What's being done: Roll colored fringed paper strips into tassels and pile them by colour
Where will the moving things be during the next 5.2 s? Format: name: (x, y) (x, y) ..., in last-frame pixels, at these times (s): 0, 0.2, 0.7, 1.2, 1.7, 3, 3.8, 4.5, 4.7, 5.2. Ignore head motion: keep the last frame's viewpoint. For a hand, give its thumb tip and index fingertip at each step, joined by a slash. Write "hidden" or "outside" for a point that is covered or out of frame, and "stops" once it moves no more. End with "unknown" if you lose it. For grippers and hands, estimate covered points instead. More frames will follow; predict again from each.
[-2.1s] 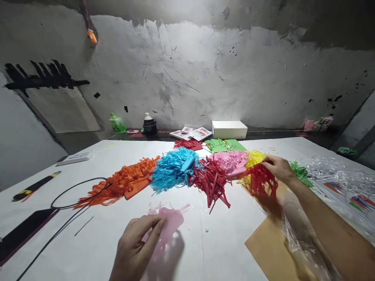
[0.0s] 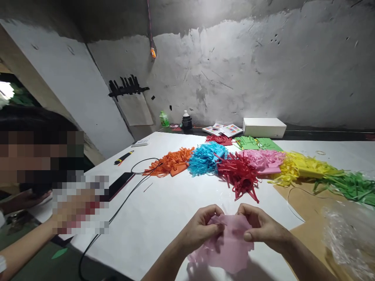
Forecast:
pink fringed paper strip: (230, 242) (231, 246) (231, 243) (231, 245) (225, 249) (228, 253) (239, 249) (239, 247) (239, 245) (237, 235)
left hand: (228, 228)/(222, 225) (224, 227)/(218, 228) (209, 237)/(225, 232) (223, 237)/(220, 229) (215, 240)/(215, 238) (228, 246)/(218, 248) (226, 253)/(224, 239) (231, 257)/(226, 255) (229, 252)/(227, 252) (220, 242)/(225, 249)
right hand: (247, 241)/(244, 224) (248, 245)/(248, 232) (257, 231)/(250, 234) (256, 240)/(247, 246) (232, 235)/(227, 220) (238, 250)/(245, 247) (258, 252)/(254, 245) (251, 245)/(246, 235) (247, 235)/(244, 230) (249, 224)/(248, 226)

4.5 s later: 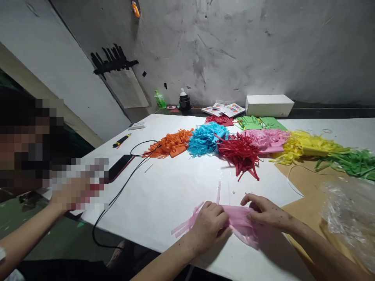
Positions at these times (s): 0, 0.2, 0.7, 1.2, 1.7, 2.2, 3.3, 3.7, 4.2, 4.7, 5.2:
pink fringed paper strip: (237, 219) (238, 218) (235, 209) (223, 198) (221, 209) (222, 218) stops
left hand: (230, 227)/(225, 225) (228, 223)/(226, 223) (219, 216)/(224, 221) (212, 202)/(213, 211) (209, 219)/(213, 227) (209, 223)/(210, 228) (213, 221)/(211, 221) (209, 221)/(209, 222) (208, 217)/(210, 219) (206, 220)/(209, 223) (204, 230)/(207, 233)
right hand: (249, 217)/(244, 209) (246, 209)/(243, 204) (248, 199)/(247, 201) (233, 193)/(229, 203) (239, 210)/(233, 217) (234, 213)/(235, 220) (233, 216)/(225, 213) (232, 214)/(227, 216) (232, 211)/(228, 212) (234, 210)/(231, 217) (234, 215)/(233, 219)

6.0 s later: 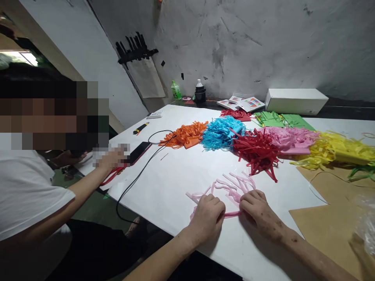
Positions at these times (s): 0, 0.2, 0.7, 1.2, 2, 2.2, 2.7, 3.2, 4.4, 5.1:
pink fringed paper strip: (232, 212) (234, 213) (232, 214) (233, 213) (233, 214) (232, 211) (233, 199) (247, 201) (242, 188) (238, 196)
left hand: (220, 214)/(222, 216) (219, 217)/(222, 223) (225, 216)/(222, 223) (224, 214)/(225, 220) (226, 223)/(225, 229) (226, 224)/(225, 230) (232, 206)/(228, 212) (239, 190)/(238, 195) (239, 180)/(231, 189) (232, 179)/(224, 190)
right hand: (247, 209)/(244, 215) (247, 211)/(246, 218) (246, 209)/(240, 214) (247, 210)/(244, 216) (243, 221)/(245, 227) (239, 211)/(238, 215) (242, 206)/(240, 210) (243, 192)/(247, 198) (249, 186)/(248, 189) (241, 184)/(231, 183)

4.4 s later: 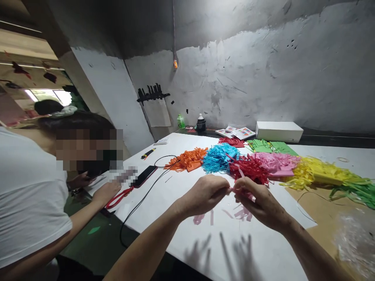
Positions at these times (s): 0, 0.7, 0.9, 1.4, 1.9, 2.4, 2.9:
pink fringed paper strip: (232, 195) (229, 201) (233, 213) (238, 225) (239, 237) (247, 240) (262, 249)
left hand: (229, 189)/(225, 197) (225, 188)/(220, 198) (227, 197)/(222, 206) (232, 209)/(227, 217) (242, 207)/(240, 210) (253, 206)/(248, 202) (251, 204)/(247, 211)
right hand: (237, 194)/(237, 197) (230, 191)/(224, 191) (233, 198)/(232, 203) (234, 209)/(237, 215) (245, 206)/(244, 208) (246, 196)/(243, 193) (251, 211)/(247, 213)

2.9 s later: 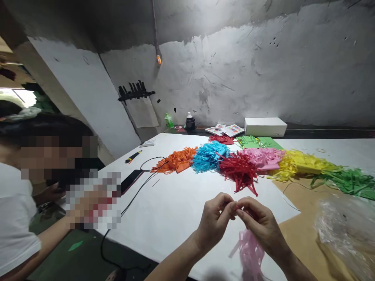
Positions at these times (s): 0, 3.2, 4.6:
pink fringed paper strip: (249, 248) (272, 245) (246, 231)
left hand: (237, 203)/(234, 210) (349, 216)/(343, 213) (246, 208)/(243, 213)
right hand: (237, 211)/(234, 212) (267, 234)/(266, 226) (251, 218)/(248, 226)

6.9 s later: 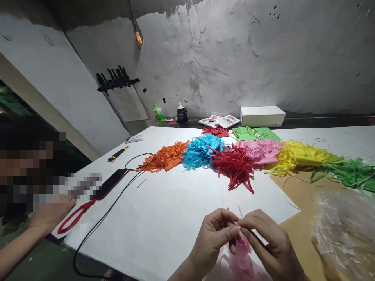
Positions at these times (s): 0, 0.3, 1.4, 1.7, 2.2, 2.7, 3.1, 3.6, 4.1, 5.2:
pink fringed paper strip: (241, 254) (238, 250) (241, 254) (243, 255) (247, 256) (245, 255) (240, 259) (238, 264) (229, 261) (227, 214)
left hand: (240, 228)/(238, 224) (244, 236)/(235, 235) (242, 220)/(236, 217) (241, 218)/(236, 216) (244, 222)/(239, 220) (248, 224)/(247, 224) (242, 226)/(245, 229) (246, 232)/(247, 237) (244, 238)/(242, 240) (243, 226)/(251, 221)
right hand: (248, 230)/(240, 231) (244, 230)/(243, 239) (242, 226)/(239, 233) (242, 226)/(239, 230) (247, 225)/(243, 230) (249, 223)/(248, 222) (250, 226)/(246, 232) (256, 228)/(257, 236) (248, 228)/(251, 240) (250, 220)/(247, 223)

